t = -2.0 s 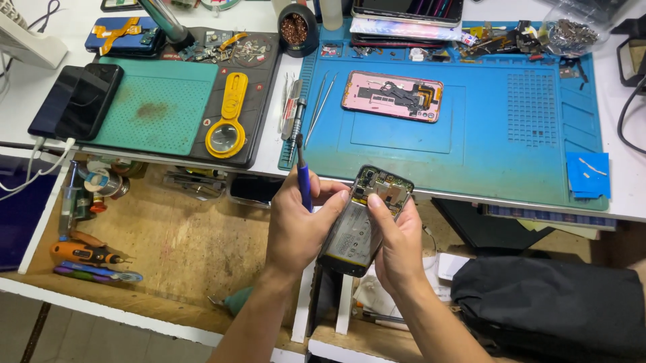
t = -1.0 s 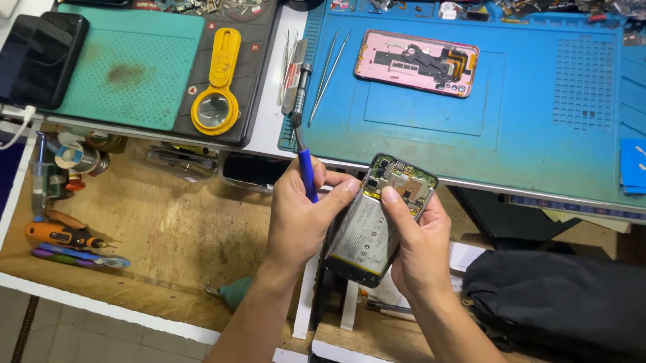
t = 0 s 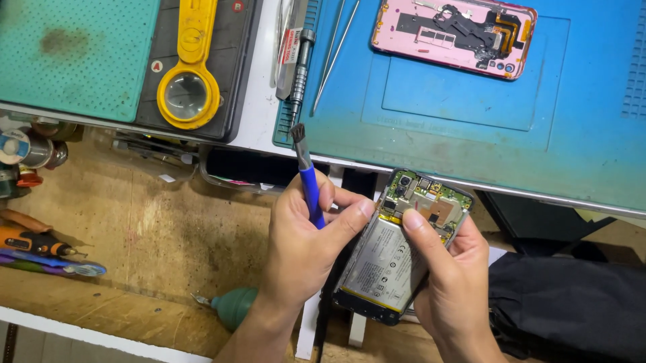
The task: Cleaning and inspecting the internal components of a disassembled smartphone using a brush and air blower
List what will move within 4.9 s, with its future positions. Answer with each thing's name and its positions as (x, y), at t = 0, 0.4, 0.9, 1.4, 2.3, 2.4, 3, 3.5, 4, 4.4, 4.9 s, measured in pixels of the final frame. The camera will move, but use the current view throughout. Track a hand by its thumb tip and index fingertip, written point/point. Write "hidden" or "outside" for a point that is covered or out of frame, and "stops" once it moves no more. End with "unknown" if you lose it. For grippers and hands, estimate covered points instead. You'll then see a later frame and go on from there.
opened smartphone with exposed battery and circuit board: (402, 247) (402, 246) (397, 256) (396, 266) (392, 271) (392, 272) (393, 262) (396, 282) (397, 279) (401, 265) (403, 263)
blue double-ended cleaning brush: (311, 192) (311, 192) (316, 202) (318, 207) (314, 207) (314, 208) (169, 281) (249, 319) (211, 287) (225, 287) (311, 327)
left hand: (366, 205)/(331, 208) (369, 207)/(332, 208) (380, 226)/(334, 220) (380, 229)/(335, 227) (378, 232)/(331, 228) (377, 232)/(330, 230) (123, 282)/(214, 245) (258, 341)/(282, 277) (223, 301)/(250, 250) (274, 296)/(281, 264) (364, 345)/(356, 306)
right hand: (410, 216)/(413, 199) (412, 217)/(414, 197) (403, 226)/(410, 200) (402, 233)/(406, 202) (392, 240)/(404, 203) (392, 239)/(402, 205) (400, 233)/(405, 202) (416, 248)/(403, 210) (418, 250)/(408, 206) (421, 239)/(416, 211) (417, 238)/(425, 203)

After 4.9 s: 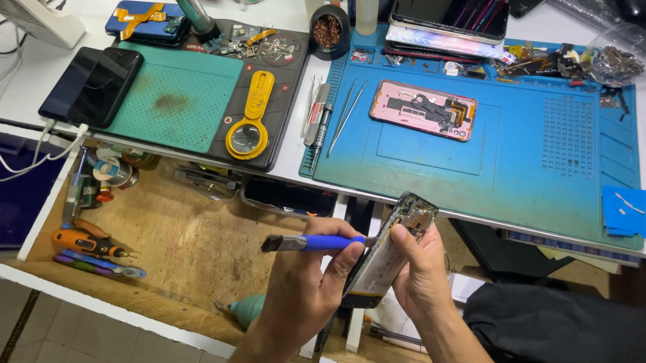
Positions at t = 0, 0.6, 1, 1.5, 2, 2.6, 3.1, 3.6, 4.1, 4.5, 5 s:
opened smartphone with exposed battery and circuit board: (389, 251) (385, 252) (380, 258) (381, 255) (382, 255) (379, 257) (381, 257) (389, 268) (388, 262) (385, 261) (377, 264)
blue double-ended cleaning brush: (328, 243) (332, 237) (322, 232) (323, 232) (324, 234) (319, 231) (322, 231) (269, 248) (332, 255) (331, 236) (314, 229)
left hand: (357, 248)/(353, 238) (358, 246)/(349, 237) (351, 242)/(346, 233) (353, 241)/(348, 232) (351, 243)/(352, 232) (350, 240)/(347, 229) (353, 240)/(348, 230) (309, 250)/(311, 241) (364, 261)/(360, 245) (364, 243)/(358, 233) (349, 236)/(342, 229)
right hand: (397, 228)/(405, 212) (391, 227)/(398, 215) (384, 235)/(393, 212) (386, 231)/(395, 215) (387, 228)/(395, 215) (383, 233)/(391, 213) (388, 233)/(396, 214) (409, 238)/(399, 216) (397, 240)/(398, 217) (393, 238)/(399, 211) (376, 241)/(389, 216)

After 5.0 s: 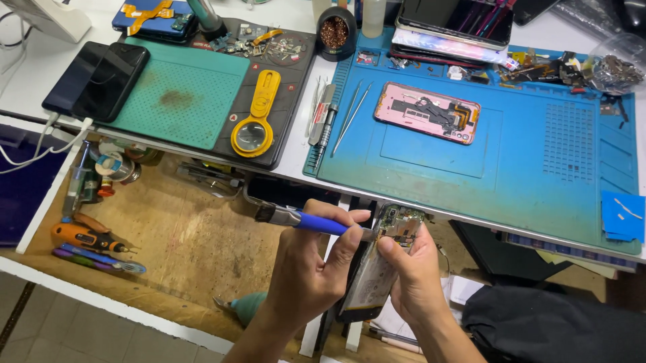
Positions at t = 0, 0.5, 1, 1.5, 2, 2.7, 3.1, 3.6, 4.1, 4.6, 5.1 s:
opened smartphone with exposed battery and circuit board: (381, 262) (379, 264) (377, 263) (376, 262) (376, 262) (377, 261) (378, 261) (411, 285) (392, 278) (389, 269) (383, 265)
blue double-ended cleaning brush: (323, 224) (321, 218) (320, 215) (319, 215) (321, 217) (323, 215) (325, 214) (284, 259) (335, 253) (347, 244) (333, 234)
left hand: (357, 231)/(350, 225) (354, 224)/(350, 219) (354, 222)/(347, 215) (350, 223)/(345, 214) (351, 222)/(346, 218) (353, 223)/(350, 217) (355, 221)/(356, 212) (333, 264)/(328, 253) (378, 258)/(375, 246) (378, 248)/(372, 235) (365, 238)/(357, 230)
right hand: (381, 240)/(393, 215) (380, 241)/(388, 214) (377, 240)/(388, 214) (375, 240)/(387, 218) (373, 240)/(387, 219) (377, 236)/(389, 215) (379, 238)/(390, 215) (433, 251)/(404, 225) (411, 250)/(396, 220) (399, 245)/(395, 215) (388, 244)/(395, 213)

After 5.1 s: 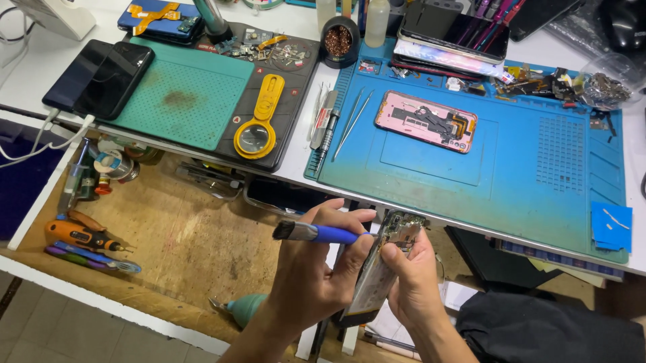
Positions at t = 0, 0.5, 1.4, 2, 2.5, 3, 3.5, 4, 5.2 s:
opened smartphone with exposed battery and circuit board: (382, 268) (383, 264) (431, 290) (391, 268) (392, 263) (389, 267) (391, 265) (388, 265) (386, 264)
blue double-ended cleaning brush: (336, 235) (338, 233) (275, 245) (327, 241) (346, 238) (327, 246) (349, 239) (342, 233) (338, 222)
left hand: (367, 240)/(360, 231) (369, 239)/(362, 229) (329, 246)/(319, 235) (364, 244)/(362, 231) (382, 240)/(376, 228) (367, 249)/(363, 238) (384, 243)/(375, 232) (379, 242)/(369, 231) (373, 231)/(367, 221)
right hand: (387, 247)/(393, 218) (389, 242)/(396, 215) (462, 262)/(414, 222) (411, 242)/(401, 213) (398, 241)/(401, 213) (408, 243)/(401, 214) (401, 247)/(401, 215) (395, 246)/(399, 215) (393, 246)/(399, 213)

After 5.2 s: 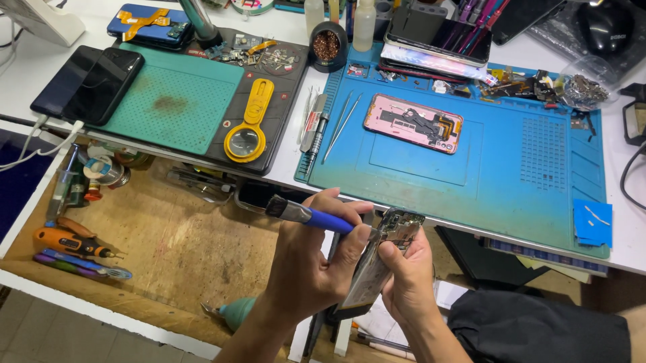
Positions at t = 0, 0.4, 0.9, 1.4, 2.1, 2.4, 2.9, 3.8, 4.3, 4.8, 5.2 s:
opened smartphone with exposed battery and circuit board: (378, 263) (381, 262) (384, 259) (387, 257) (389, 258) (388, 260) (395, 256) (401, 244) (395, 251) (388, 255) (390, 255)
blue double-ended cleaning brush: (328, 221) (331, 224) (332, 243) (336, 243) (339, 248) (300, 253) (347, 245) (196, 208) (221, 236) (290, 245) (327, 253)
left hand: (363, 229)/(357, 220) (366, 232)/(358, 222) (363, 249)/(357, 239) (363, 250)/(358, 244) (366, 254)/(363, 247) (346, 260)/(343, 253) (373, 256)/(367, 249) (201, 212)/(202, 196) (216, 240)/(250, 237) (311, 248)/(323, 246) (352, 257)/(361, 253)
right hand: (384, 245)/(391, 213) (387, 243)/(393, 214) (390, 242)/(395, 219) (392, 240)/(399, 222) (401, 240)/(402, 213) (406, 242)/(403, 212) (406, 243)/(406, 214) (426, 223)/(422, 203) (414, 232)/(412, 205) (412, 237)/(405, 201) (417, 237)/(407, 201)

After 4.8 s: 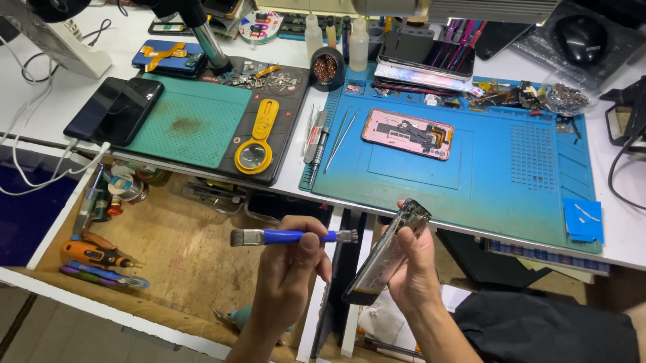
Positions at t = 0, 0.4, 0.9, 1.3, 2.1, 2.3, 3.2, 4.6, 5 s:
opened smartphone with exposed battery and circuit board: (387, 252) (389, 252) (388, 252) (377, 258) (369, 265) (371, 265) (375, 260) (384, 256) (382, 258)
blue double-ended cleaning brush: (295, 237) (327, 244) (334, 236) (336, 208) (326, 207) (303, 218) (328, 214) (347, 222) (351, 217)
left hand: (313, 238)/(325, 239) (349, 245)/(358, 244) (362, 243)/(361, 246) (361, 218)/(362, 224) (349, 216)/(347, 223) (329, 224)/(333, 229) (353, 218)/(353, 226) (373, 230)/(366, 235) (378, 231)/(370, 238)
right hand: (406, 232)/(402, 203) (410, 231)/(403, 203) (402, 227)/(403, 203) (385, 233)/(387, 216) (373, 238)/(374, 219) (377, 234)/(375, 220) (382, 233)/(386, 216) (395, 234)/(401, 219) (394, 236)/(396, 216)

